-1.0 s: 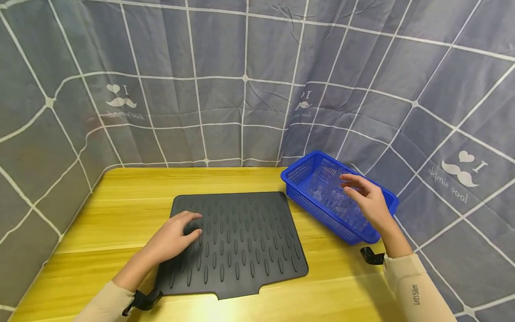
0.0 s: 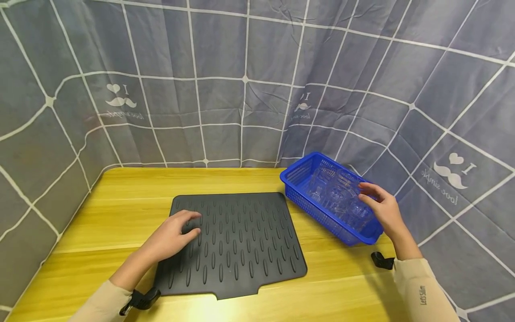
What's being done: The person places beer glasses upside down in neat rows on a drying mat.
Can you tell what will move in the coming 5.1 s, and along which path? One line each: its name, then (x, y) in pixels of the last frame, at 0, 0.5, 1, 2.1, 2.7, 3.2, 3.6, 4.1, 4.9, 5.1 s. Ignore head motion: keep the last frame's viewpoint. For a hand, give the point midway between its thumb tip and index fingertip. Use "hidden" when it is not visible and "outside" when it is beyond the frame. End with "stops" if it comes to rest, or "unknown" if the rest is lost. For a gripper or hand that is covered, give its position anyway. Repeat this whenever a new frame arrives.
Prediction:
clear glass beer mug: (357, 215) (357, 215) (357, 215) (359, 213) (363, 208) (367, 204) (369, 196) (361, 191) (313, 188) (302, 190)
right hand: (358, 190) (356, 200) (354, 207) (358, 202) (365, 194) (369, 187) (371, 179) (363, 172) (319, 170) (308, 172)

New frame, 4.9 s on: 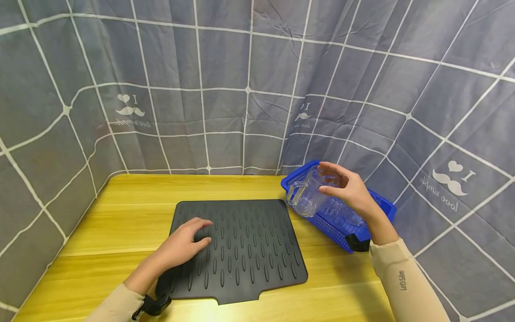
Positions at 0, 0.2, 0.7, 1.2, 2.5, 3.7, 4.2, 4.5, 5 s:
clear glass beer mug: (312, 192) (302, 194) (278, 200) (264, 208) (241, 213) (222, 208) (208, 207) (202, 202) (194, 198)
left hand: (210, 232) (213, 231) (218, 228) (226, 225) (227, 219) (205, 204) (195, 199) (192, 195) (187, 188)
right hand: (318, 176) (308, 177) (289, 183) (279, 190) (261, 200) (267, 204) (269, 205) (269, 208) (271, 211)

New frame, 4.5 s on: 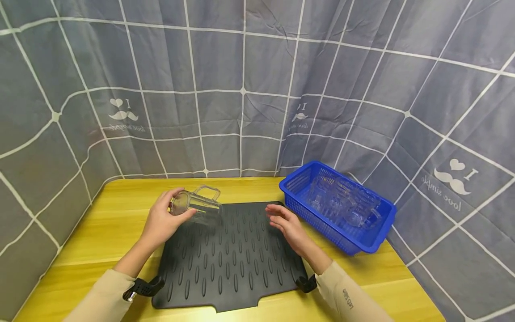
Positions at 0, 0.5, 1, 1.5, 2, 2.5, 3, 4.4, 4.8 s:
clear glass beer mug: (197, 207) (189, 203) stops
left hand: (187, 200) (182, 193) (181, 190) (184, 190) (187, 189) (187, 189) (189, 188) (195, 189) (205, 200)
right hand: (267, 212) (269, 215) (270, 216) (272, 216) (272, 217) (273, 217) (274, 216) (278, 208) (290, 197)

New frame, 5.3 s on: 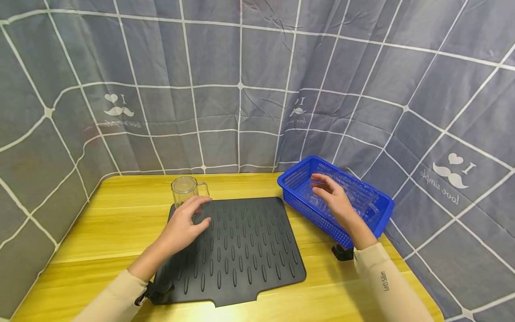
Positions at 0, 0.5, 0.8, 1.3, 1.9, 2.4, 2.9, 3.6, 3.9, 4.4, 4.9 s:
left hand: (209, 210) (209, 219) (206, 221) (207, 222) (207, 224) (205, 225) stops
right hand: (310, 181) (326, 178) (333, 180) (340, 188) (339, 193) (337, 196) (334, 198) (337, 198) (338, 197) (334, 197) (332, 199)

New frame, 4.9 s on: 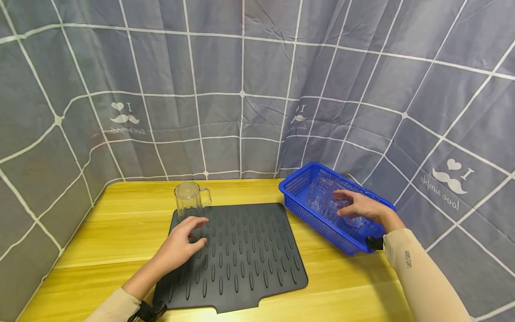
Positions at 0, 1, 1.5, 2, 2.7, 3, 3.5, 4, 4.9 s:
clear glass beer mug: (334, 207) (336, 203) (341, 197) (330, 191) (294, 197) (284, 201) (267, 210) (254, 211) (247, 211)
left hand: (206, 230) (204, 232) (206, 232) (209, 231) (215, 228) (221, 227) (230, 225) (234, 223) (233, 219)
right hand: (333, 203) (340, 197) (350, 187) (342, 181) (308, 187) (297, 191) (282, 199) (269, 201) (266, 204)

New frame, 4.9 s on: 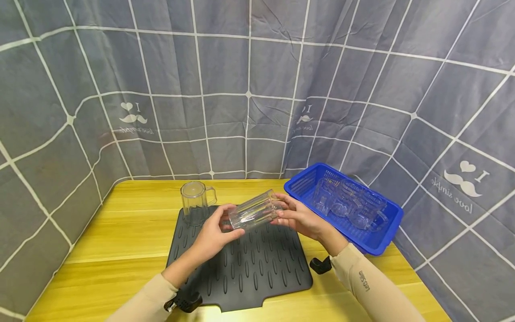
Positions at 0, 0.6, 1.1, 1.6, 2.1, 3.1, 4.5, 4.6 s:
clear glass beer mug: (252, 211) (244, 204) (236, 201) (237, 199) (235, 202) stops
left hand: (238, 219) (229, 205) (227, 197) (232, 191) (233, 191) (238, 192) stops
right hand: (270, 204) (271, 203) (277, 202) (282, 203) (284, 205) (287, 208) stops

